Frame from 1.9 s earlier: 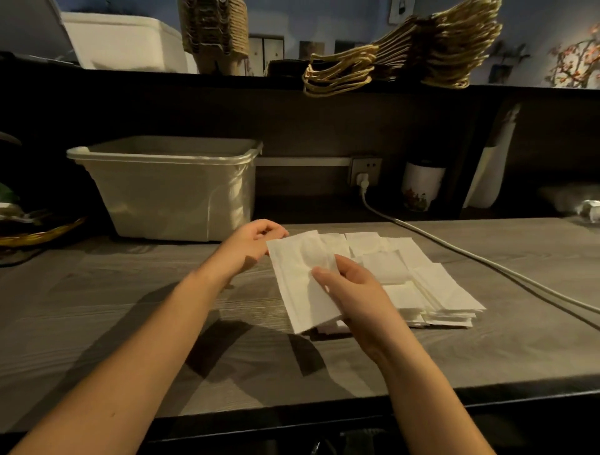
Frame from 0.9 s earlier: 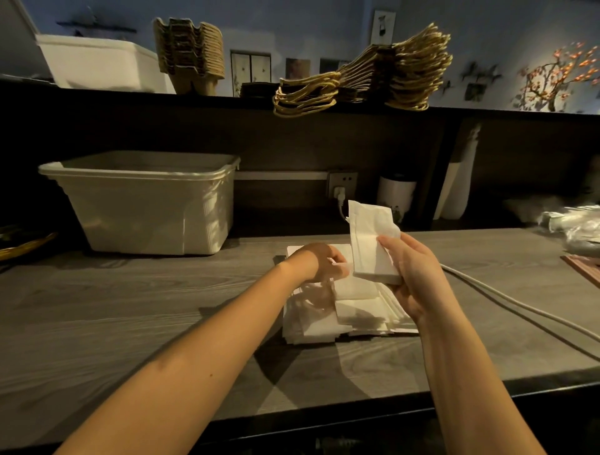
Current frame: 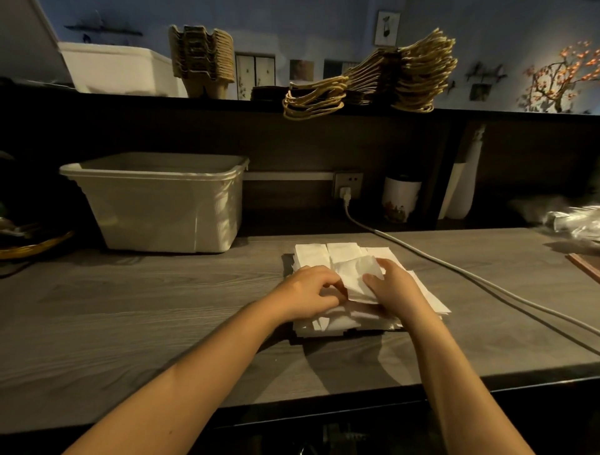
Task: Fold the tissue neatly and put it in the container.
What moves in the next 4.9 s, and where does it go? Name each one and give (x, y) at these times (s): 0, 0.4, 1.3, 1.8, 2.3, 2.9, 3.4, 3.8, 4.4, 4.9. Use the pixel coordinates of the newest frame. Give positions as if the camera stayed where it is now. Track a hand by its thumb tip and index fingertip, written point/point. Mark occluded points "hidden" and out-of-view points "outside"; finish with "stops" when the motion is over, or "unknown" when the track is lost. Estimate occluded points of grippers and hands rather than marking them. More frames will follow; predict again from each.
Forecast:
single white tissue: (359, 279) (355, 288) (357, 302) (357, 302) (357, 302) (357, 302) hidden hidden hidden hidden
stack of folded white tissues: (321, 321) (321, 321) (321, 321) (321, 321) (321, 321) (321, 309) (309, 238) (293, 209) (251, 134) outside
left hand: (342, 295)/(347, 291) (334, 272)/(334, 268) (348, 285)/(351, 277) (318, 288)/(307, 278) (320, 290)/(306, 281) (318, 284)/(309, 278) (306, 213)/(303, 210) (290, 177)/(283, 177) (250, 102)/(247, 92) outside
right hand: (363, 270)/(374, 252) (366, 277)/(374, 253) (364, 268)/(357, 254) (342, 285)/(334, 286) (345, 280)/(340, 289) (354, 279)/(342, 288) (304, 209)/(315, 211) (283, 197)/(284, 205) (243, 130)/(245, 132) outside

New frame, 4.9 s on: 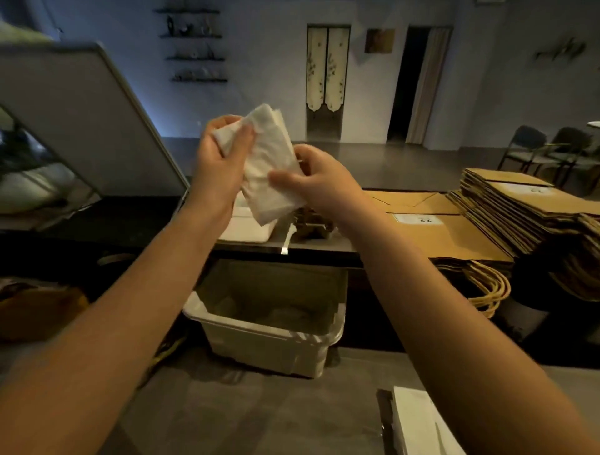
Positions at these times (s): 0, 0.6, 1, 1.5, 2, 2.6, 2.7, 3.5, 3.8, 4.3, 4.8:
stack of folded white tissues: (262, 163) (235, 168) (235, 205) (240, 216) stops
left hand: (248, 119)/(243, 117) (221, 146)/(221, 142) (230, 183)/(237, 190) (236, 210)/(238, 216) (228, 219)/(241, 223) (255, 150)/(270, 145) (279, 150)/(295, 147) (449, 452)/(450, 449) outside outside outside
right hand: (264, 171)/(271, 158) (241, 169)/(242, 169) (241, 197)/(249, 199) (247, 214)/(254, 214) (248, 209)/(250, 203) (268, 148)/(260, 137) (294, 152)/(283, 140) (484, 450)/(474, 437) outside outside outside

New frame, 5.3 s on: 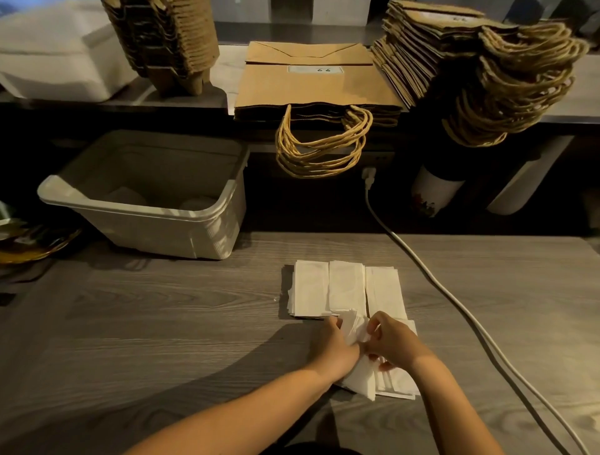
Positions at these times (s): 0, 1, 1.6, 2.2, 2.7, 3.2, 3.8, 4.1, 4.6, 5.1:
stack of folded white tissues: (359, 356) (319, 294) (156, 220) outside outside (103, 45) (102, 44) (101, 51) (68, 32) (68, 32)
left hand: (362, 332)/(343, 317) (308, 273)/(290, 256) (154, 174)/(113, 148) outside outside (102, 31)/(115, 44) (105, 34)/(112, 43) (108, 54)/(127, 57) outside outside
right hand: (362, 344)/(369, 334) (321, 278)/(333, 269) (158, 193)/(204, 142) outside outside (102, 33)/(122, 41) (119, 36)/(127, 31) (122, 50)/(131, 49) outside outside

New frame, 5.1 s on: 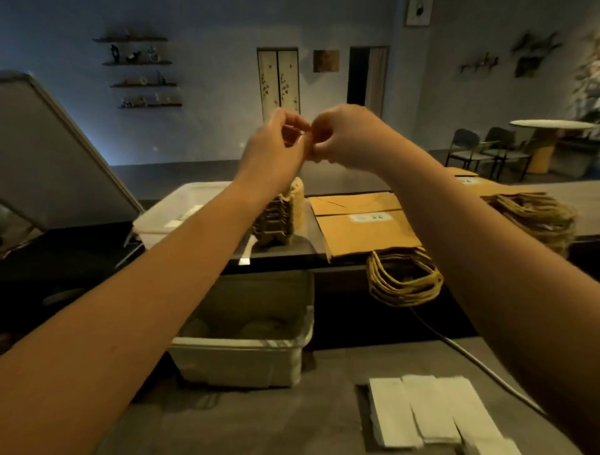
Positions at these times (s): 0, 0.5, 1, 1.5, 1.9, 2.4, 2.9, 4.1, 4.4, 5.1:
stack of folded white tissues: (493, 447) (493, 447) outside outside outside (410, 406) (255, 204) (205, 198) stops
left hand: (309, 128)/(309, 119) (466, 311)/(481, 308) (467, 451)/(455, 448) outside/(475, 454) (453, 437)/(449, 415) (393, 379)/(382, 351) (258, 188)/(265, 174) (200, 191)/(197, 198) (201, 197)/(204, 203) (201, 185)/(199, 176)
right hand: (296, 146)/(300, 141) (455, 326)/(452, 319) outside/(505, 433) outside (462, 443)/(458, 435) (396, 386)/(388, 378) (258, 208)/(257, 190) (224, 196)/(226, 193) (222, 200)/(229, 200) (218, 174)/(219, 177)

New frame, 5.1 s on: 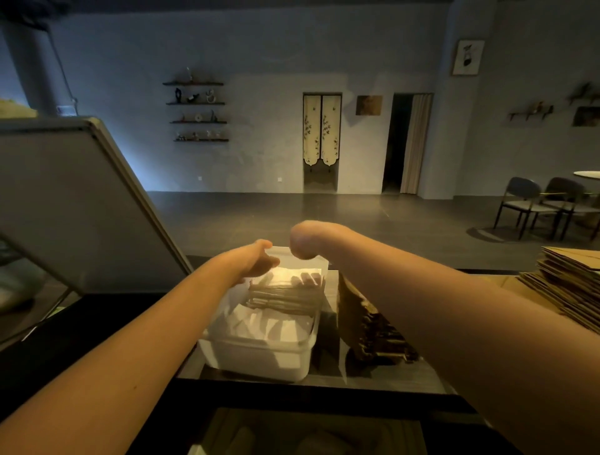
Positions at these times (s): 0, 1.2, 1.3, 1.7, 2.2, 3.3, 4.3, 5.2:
stack of folded white tissues: outside outside outside outside outside outside (268, 311) (271, 320)
left hand: (276, 257)/(271, 241) outside outside outside outside outside (254, 294)/(241, 276) (255, 297)/(232, 312)
right hand: (298, 245)/(296, 245) outside outside outside outside outside (282, 297)/(281, 290) (291, 307)/(290, 292)

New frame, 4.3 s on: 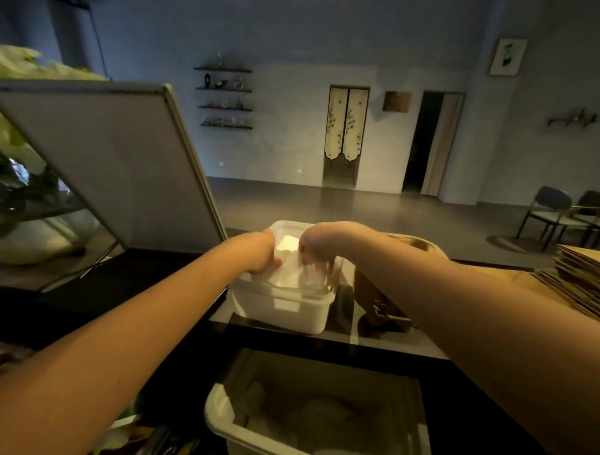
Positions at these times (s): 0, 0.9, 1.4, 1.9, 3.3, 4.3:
left hand: (281, 257)/(269, 242) (281, 261)/(259, 274) (377, 217)/(373, 224) outside outside outside
right hand: (306, 263)/(305, 258) (314, 272)/(313, 261) (368, 229)/(369, 220) outside outside outside

